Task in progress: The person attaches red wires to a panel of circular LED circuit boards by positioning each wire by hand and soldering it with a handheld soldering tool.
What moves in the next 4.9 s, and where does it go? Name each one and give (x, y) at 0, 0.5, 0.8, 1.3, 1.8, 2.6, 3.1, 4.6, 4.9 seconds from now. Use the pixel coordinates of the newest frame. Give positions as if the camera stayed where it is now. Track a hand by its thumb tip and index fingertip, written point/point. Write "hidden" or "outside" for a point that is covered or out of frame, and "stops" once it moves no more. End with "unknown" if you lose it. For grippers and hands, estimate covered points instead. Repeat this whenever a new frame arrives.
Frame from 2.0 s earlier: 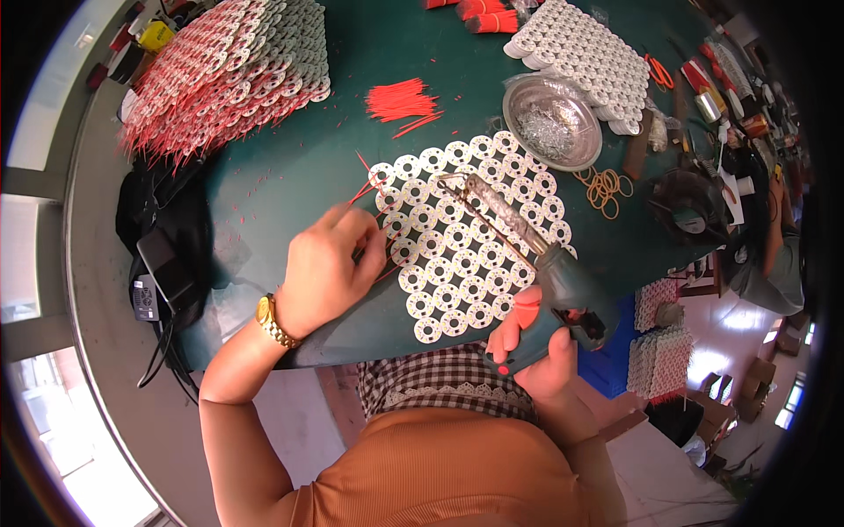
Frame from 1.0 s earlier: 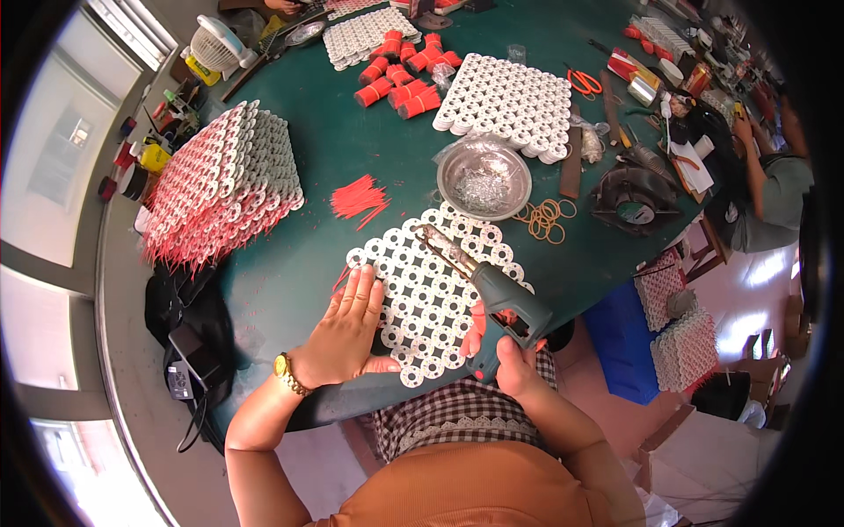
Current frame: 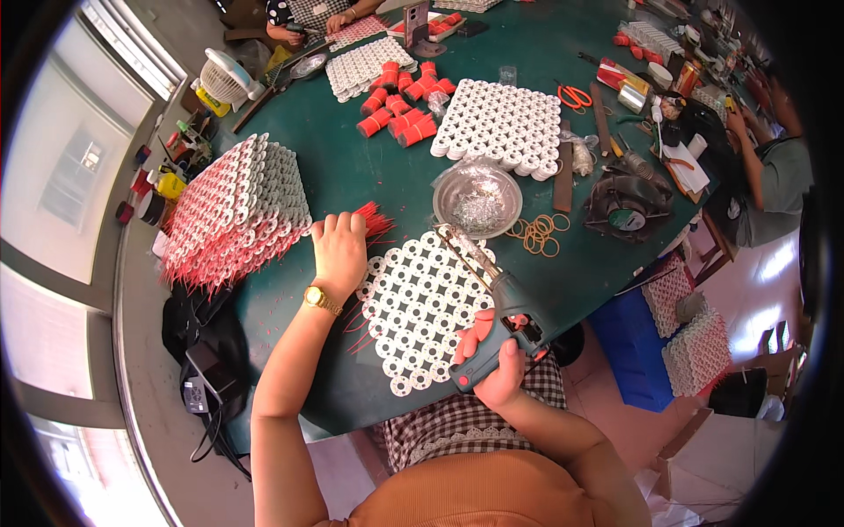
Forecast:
dark green soldering gun: (509, 296) (508, 321) (484, 345) (501, 402) (499, 398) (490, 406) (502, 415) (493, 410) (521, 402)
small bunch of red wires: hidden (360, 308) (375, 345) (374, 355) (376, 353) (379, 353) (379, 352) (385, 356) (386, 355)
left hand: (363, 230)/(357, 230) (351, 312)/(350, 306) (367, 352)/(365, 348) (371, 359)/(363, 364) (371, 357)/(361, 364) (372, 358)/(362, 366) (374, 356)/(361, 367) (380, 361)/(365, 368) (377, 362)/(366, 369)
right hand: (515, 341)/(479, 314) (512, 372)/(472, 333) (492, 398)/(454, 361) (486, 437)/(486, 395) (480, 432)/(484, 399) (476, 435)/(481, 411) (482, 442)/(487, 419) (481, 430)/(486, 405) (494, 415)/(497, 418)

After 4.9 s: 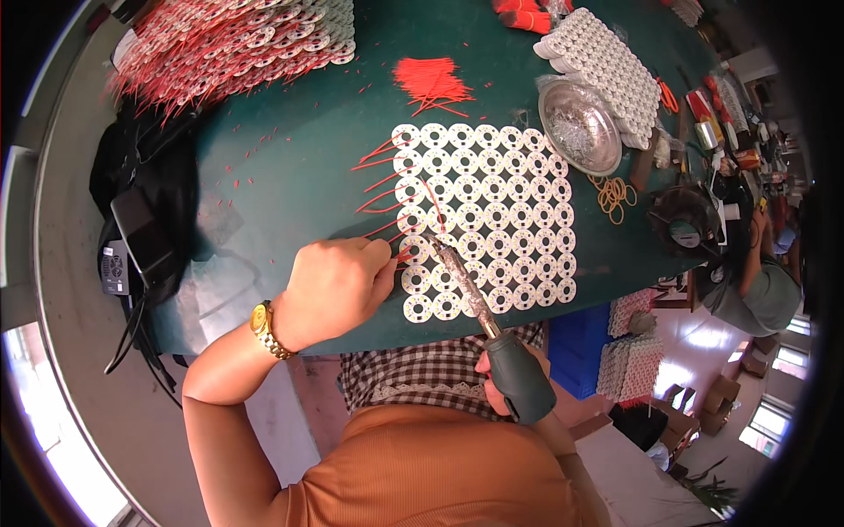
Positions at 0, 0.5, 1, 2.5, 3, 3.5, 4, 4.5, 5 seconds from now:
dark green soldering gun: (506, 353) (502, 350) (485, 349) (507, 354) (492, 359) (485, 364) (507, 359) (523, 360) (518, 368)
small bunch of red wires: (400, 260) (405, 262) (401, 262) (400, 289) (397, 282) (399, 281) (400, 282) (406, 283) (411, 279)
left hand: (384, 266)/(367, 271) (398, 270)/(382, 271) (390, 270)/(375, 274) (394, 294)/(379, 299) (389, 288)/(373, 297) (390, 288)/(376, 298) (391, 289)/(373, 302) (403, 292)/(388, 300) (411, 288)/(391, 301)
right hand: (474, 358)/(474, 361) (487, 350)/(484, 365) (474, 363)/(458, 356) (479, 387)/(484, 357) (467, 393)/(478, 361) (469, 388)/(478, 362) (482, 381)/(485, 367) (507, 374)/(501, 374) (499, 392)/(501, 384)

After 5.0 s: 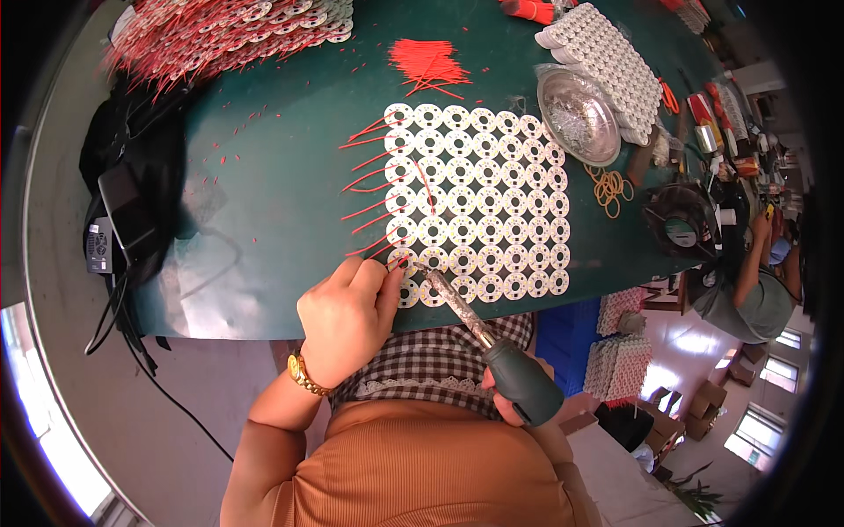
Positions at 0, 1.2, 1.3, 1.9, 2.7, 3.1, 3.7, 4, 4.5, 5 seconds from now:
dark green soldering gun: (506, 361) (543, 352) (531, 364) (508, 374) (502, 380) (501, 380) (502, 373) (507, 371) (499, 385) (493, 388)
small bunch of red wires: (398, 263) (371, 271) (376, 282) (393, 286) (395, 285) (395, 285) (369, 292) (392, 304) stops
left hand: (398, 273)/(377, 285) (370, 276)/(362, 290) (370, 287)/(361, 301) (389, 292)/(367, 308) (386, 292)/(369, 303) (390, 292)/(367, 305) (374, 295)/(362, 307) (385, 308)/(369, 317) stops
right hand: (486, 385)/(488, 377) (497, 375)/(507, 355) (498, 383)/(499, 372) (482, 403)/(485, 379) (480, 396)/(489, 383) (480, 402)/(487, 384) (475, 384)/(485, 380) (476, 398)/(483, 375) (476, 413)/(486, 384) (481, 410)/(490, 382)

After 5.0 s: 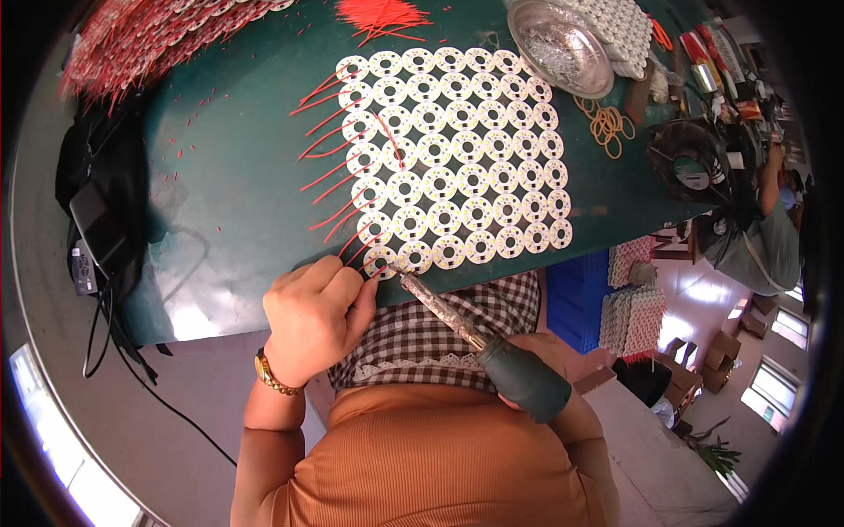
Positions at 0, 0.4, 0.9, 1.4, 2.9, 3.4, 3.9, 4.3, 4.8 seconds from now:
dark green soldering gun: (500, 358) (500, 361) (520, 362) (535, 335) (513, 352) (530, 345) (522, 333) (513, 331) (500, 333)
small bunch of red wires: (376, 274) (375, 274) (379, 271) (371, 281) (401, 259) (401, 259) hidden hidden hidden
single red wire: (393, 138) (393, 138) (393, 138) (393, 138) (393, 138) (393, 138) (394, 148) (386, 157) (389, 158)
left hand: (370, 279)/(346, 299) (371, 278)/(345, 299) (374, 276)/(348, 298) (365, 283)/(352, 297) (395, 267)/(373, 286) (394, 267)/(373, 286) (384, 156)/(382, 146) stops
right hand: (489, 383)/(496, 352) (490, 392)/(498, 359) (495, 376)/(503, 359) (497, 383)/(502, 349) (493, 380)/(507, 347) (488, 375)/(494, 352) (483, 360)/(490, 342) (482, 354)/(485, 340) (477, 359)/(475, 343)

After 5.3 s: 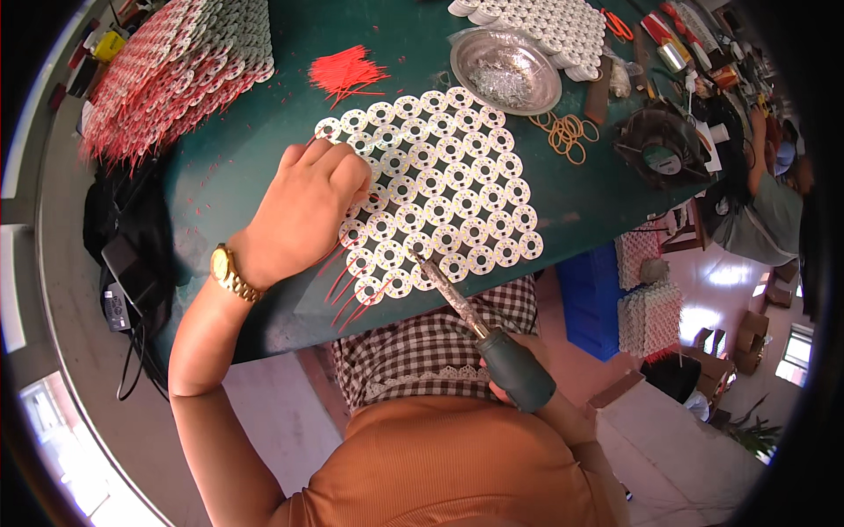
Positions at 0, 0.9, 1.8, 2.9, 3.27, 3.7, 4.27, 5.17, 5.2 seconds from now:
dark green soldering gun: (498, 350) (515, 366) (531, 348) (535, 284) (533, 283) (527, 281) (576, 192) (460, 197) (460, 197)
single red wire: (360, 200) (402, 292) hidden hidden hidden hidden hidden hidden hidden
small bunch of red wires: hidden hidden hidden hidden hidden hidden (352, 117) (323, 153) (324, 152)
left hand: (360, 195)/(358, 189) (386, 300)/(385, 301) (388, 301)/(387, 299) (346, 96)/(342, 79) (346, 86)/(344, 76) (353, 79)/(347, 73) (342, 128)/(332, 124) (321, 165)/(311, 169) (321, 164)/(311, 168)
right hand: (480, 372)/(474, 356) (495, 398)/(502, 368) (503, 374)/(500, 361) (521, 333)/(512, 291) (514, 327)/(510, 292) (511, 327)/(499, 287) (554, 273)/(540, 217) (449, 264)/(446, 237) (449, 264)/(447, 241)

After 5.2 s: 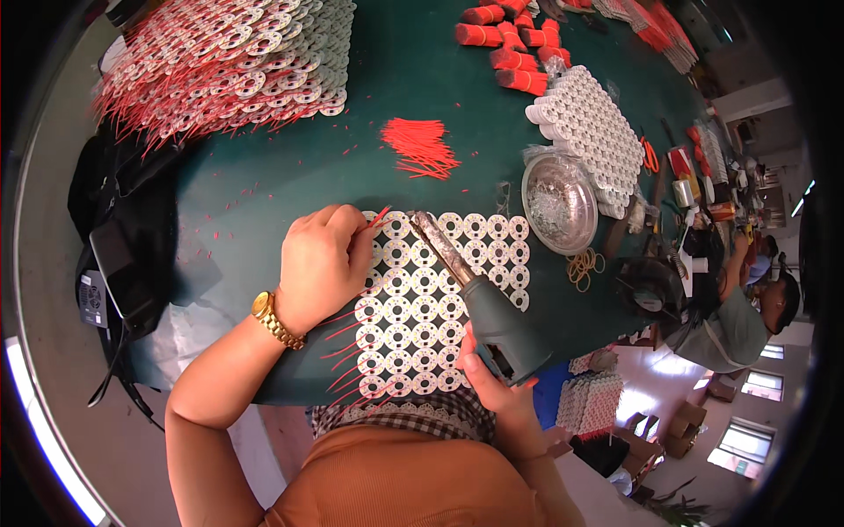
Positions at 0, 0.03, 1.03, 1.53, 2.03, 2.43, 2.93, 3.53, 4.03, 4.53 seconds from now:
dark green soldering gun: (487, 304) (485, 303) (475, 308) (506, 308) (508, 311) (518, 326) (539, 326) (524, 326) (487, 322) (477, 310)
small bunch of red wires: (373, 221) (374, 221) (381, 219) (381, 214) (390, 226) (391, 223) (370, 190) (380, 209) (394, 218) (394, 220)
left hand: (366, 232)/(357, 234) (367, 232)/(357, 234) (372, 232)/(359, 234) (374, 226)/(364, 228) (380, 238)/(373, 234) (384, 235)/(372, 233) (361, 209)/(350, 206) (368, 221)/(361, 220) (382, 231)/(378, 228) (381, 232)/(379, 228)
right hand: (463, 359)/(465, 334) (463, 358)/(464, 337) (452, 359)/(455, 347) (470, 363)/(477, 334) (474, 366)/(480, 327) (482, 375)/(488, 335) (499, 376)/(506, 337) (491, 378)/(492, 338) (462, 376)/(466, 363) (459, 367)/(464, 352)

